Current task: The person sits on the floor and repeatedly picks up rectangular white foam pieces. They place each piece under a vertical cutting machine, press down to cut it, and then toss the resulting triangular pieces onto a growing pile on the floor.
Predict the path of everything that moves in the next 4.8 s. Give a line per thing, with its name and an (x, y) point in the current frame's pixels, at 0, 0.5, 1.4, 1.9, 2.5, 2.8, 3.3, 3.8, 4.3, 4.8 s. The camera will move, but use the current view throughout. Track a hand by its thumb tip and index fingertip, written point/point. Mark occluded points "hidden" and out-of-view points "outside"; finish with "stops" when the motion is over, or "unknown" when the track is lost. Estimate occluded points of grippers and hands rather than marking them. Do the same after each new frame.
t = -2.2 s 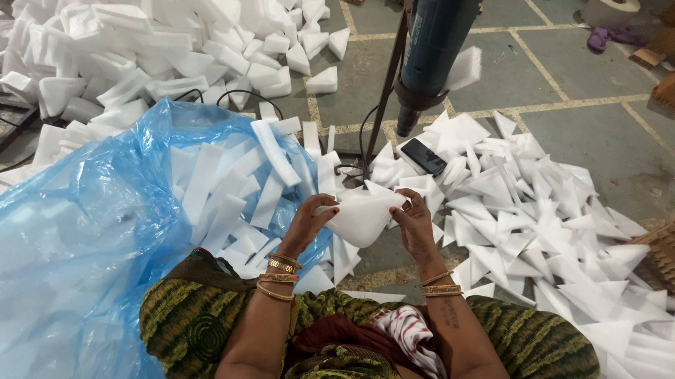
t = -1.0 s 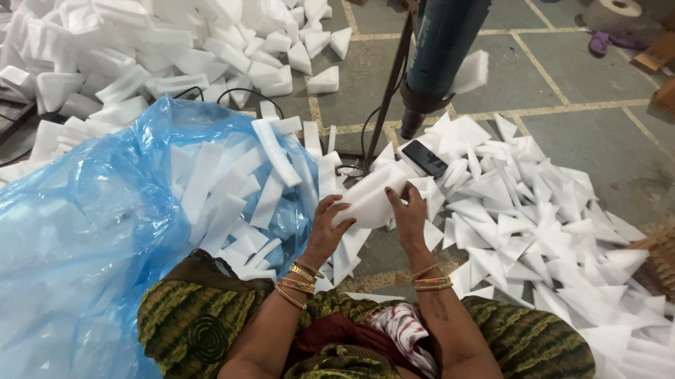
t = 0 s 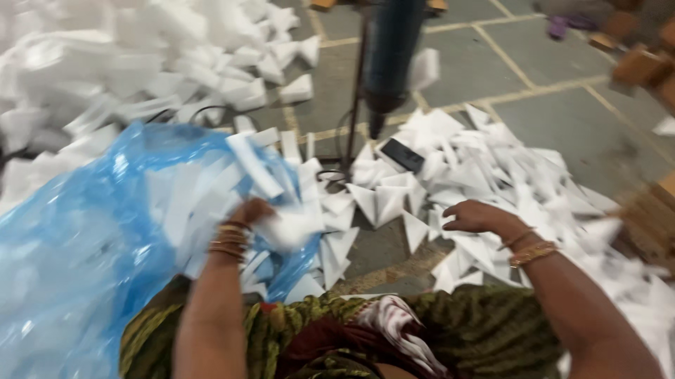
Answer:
left hand: (277, 216)/(266, 204) (224, 197)/(214, 189) (308, 257)/(305, 248) (385, 256)/(386, 249) (279, 257)/(278, 250) (256, 273)/(239, 260) (253, 283)/(235, 265) (257, 288)/(233, 279) (245, 281)/(240, 277) (255, 283)/(247, 277)
right hand: (444, 229)/(444, 215) (637, 344)/(668, 360) outside (502, 262)/(501, 254) (511, 246)/(532, 247) (453, 236)/(468, 232) (460, 229)/(478, 218) (441, 228)/(460, 221) (400, 234)/(394, 221) (369, 237)/(376, 220)

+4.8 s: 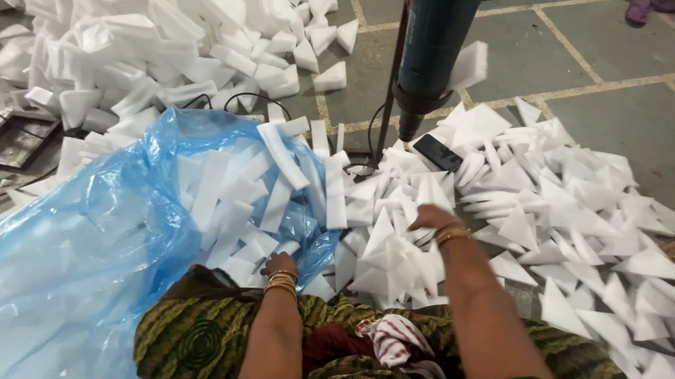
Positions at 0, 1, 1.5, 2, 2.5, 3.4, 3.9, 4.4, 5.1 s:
white foam strip: hidden (313, 216) (339, 202) (344, 222) (338, 225) (352, 226) (360, 234) (361, 233) (379, 212)
white foam triangle: hidden hidden (403, 270) (399, 274) (384, 206) (370, 214) (378, 213) (381, 211) (400, 187)
left hand: (290, 262)/(283, 256) (309, 221)/(306, 219) (317, 181)/(315, 174) (323, 191)/(318, 189) (313, 193)/(310, 193) (344, 195)/(347, 178) (353, 195)/(356, 179) (357, 193)/(361, 180) (376, 176)/(380, 158)
right hand: (406, 231)/(416, 215) (387, 251)/(402, 236) (393, 263)/(403, 231) (395, 260)/(398, 245) (406, 202)/(408, 194) (383, 219)/(380, 197) (385, 211)/(380, 191) (387, 209)/(383, 190) (405, 186)/(402, 167)

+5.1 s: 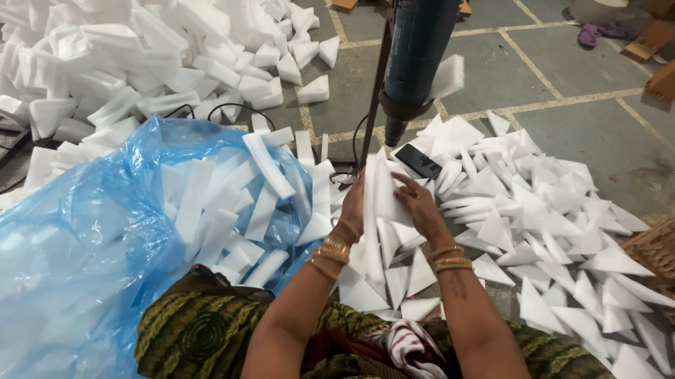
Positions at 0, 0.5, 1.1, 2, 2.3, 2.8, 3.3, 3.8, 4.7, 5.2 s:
white foam strip: (371, 221) (367, 225) (340, 246) (308, 223) (310, 222) (324, 228) (322, 228) (326, 233) (356, 236) (380, 204)
white foam triangle: (391, 196) (390, 198) (357, 223) (335, 236) (337, 236) (342, 239) (340, 259) (349, 256) (376, 257) (400, 227)
white foam triangle: hidden hidden hidden hidden (383, 236) (375, 206) (324, 233) (345, 230) (376, 216) (401, 183)
left hand: (368, 186)/(371, 169) (366, 187)/(367, 168) (334, 210)/(334, 194) (298, 204)/(299, 193) (300, 204)/(303, 193) (319, 211)/(312, 201) (321, 214)/(319, 199) (328, 218)/(326, 199) (351, 212)/(354, 198) (372, 171)/(380, 161)
right hand: (397, 195)/(392, 176) (395, 196)/(390, 179) (361, 221)/(358, 201) (362, 264)/(358, 247) (389, 233)/(389, 226) (390, 206)/(391, 189) (336, 243)/(326, 217) (355, 229)/(354, 216) (385, 213)/(381, 198) (410, 177)/(403, 165)

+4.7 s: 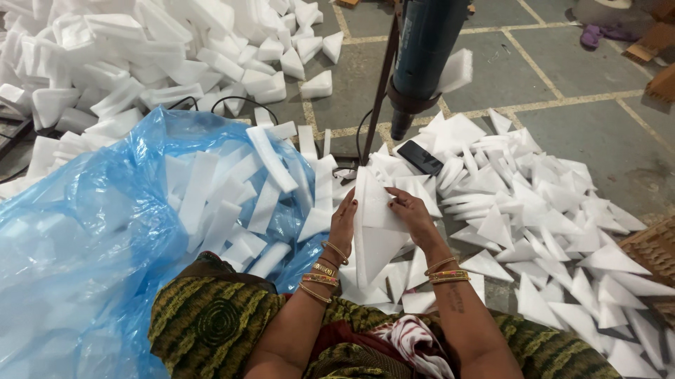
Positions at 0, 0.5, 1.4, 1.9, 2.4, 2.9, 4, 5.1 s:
white foam strip: (360, 227) (384, 195) (346, 237) (333, 236) (346, 217) (359, 224) (376, 212) (358, 238)
white foam triangle: (380, 248) (404, 219) (366, 255) (342, 255) (363, 224) (360, 234) (376, 219) (359, 242)
white foam triangle: (380, 207) (405, 175) (364, 213) (360, 217) (387, 195) (380, 213) (387, 206) (367, 234)
left hand: (355, 203)/(358, 189) (377, 162)/(385, 153) (341, 215)/(342, 196) (335, 221)/(352, 210) (331, 214)/(336, 208) (355, 228)/(347, 199) (373, 212)/(372, 182) (356, 231)/(355, 202)
right hand: (389, 204)/(385, 190) (415, 169)/(408, 157) (371, 208)/(366, 195) (401, 193)/(386, 188) (411, 193)/(413, 181) (394, 199)/(393, 186) (398, 179)/(389, 175) (370, 201)/(359, 189)

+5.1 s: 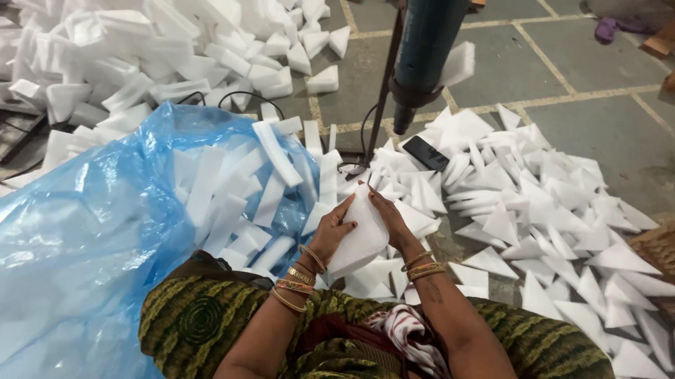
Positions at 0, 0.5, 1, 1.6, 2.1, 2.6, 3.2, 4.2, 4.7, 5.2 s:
white foam strip: (359, 232) (354, 230) (346, 221) (333, 208) (361, 211) (371, 221) (375, 227) (376, 183) (354, 217) (350, 222)
white foam triangle: (360, 236) (355, 234) (346, 225) (335, 211) (361, 214) (371, 223) (375, 229) (376, 186) (354, 220) (350, 225)
white foam triangle: (367, 227) (361, 226) (352, 218) (338, 207) (363, 211) (372, 221) (376, 227) (377, 183) (356, 218) (352, 222)
left hand: (357, 225)/(356, 196) (353, 226)/(353, 195) (344, 221)/(343, 188) (328, 204)/(315, 178) (356, 220)/(348, 184) (368, 235)/(366, 198) (374, 235)/(371, 202) (375, 186)/(371, 150) (357, 222)/(355, 185) (353, 225)/(354, 189)
right hand: (371, 195)/(360, 183) (369, 191)/(355, 182) (374, 185)/(361, 174) (347, 234)/(342, 198) (386, 192)/(377, 182) (391, 202)/(384, 192) (392, 209)/(394, 192) (420, 156)/(390, 146) (383, 200)/(368, 179) (380, 199)/(364, 181)

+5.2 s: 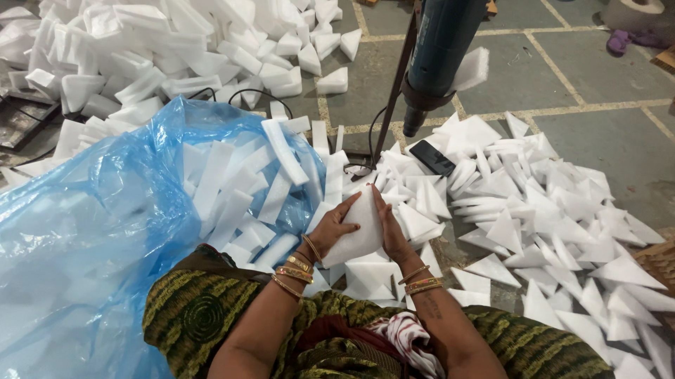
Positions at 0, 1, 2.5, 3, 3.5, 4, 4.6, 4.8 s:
white foam strip: (355, 226) (303, 158) hidden hidden hidden hidden hidden hidden
white foam triangle: (355, 230) (303, 158) hidden hidden hidden hidden hidden hidden
white foam triangle: (358, 226) (303, 158) hidden hidden hidden hidden hidden hidden
white foam strip: (334, 179) (334, 179) (349, 195) (339, 188) (349, 186) (338, 214) (341, 225) (346, 225)
white foam triangle: hidden hidden hidden (385, 221) (367, 193) (358, 215) (374, 208) (377, 208)
left hand: (359, 229)/(361, 193) (294, 155)/(289, 131) (345, 218)/(335, 210) (347, 202)/(336, 197) (345, 222)/(341, 184) (339, 199)/(333, 200) (343, 206)/(351, 183) (350, 209)/(359, 184)
right hand: (388, 204)/(372, 186) (377, 248)/(385, 245) (367, 266)/(370, 249) (391, 227)/(400, 219) (382, 206)/(381, 197) (368, 219)/(370, 206) (381, 208)/(383, 192) (386, 207)/(386, 192)

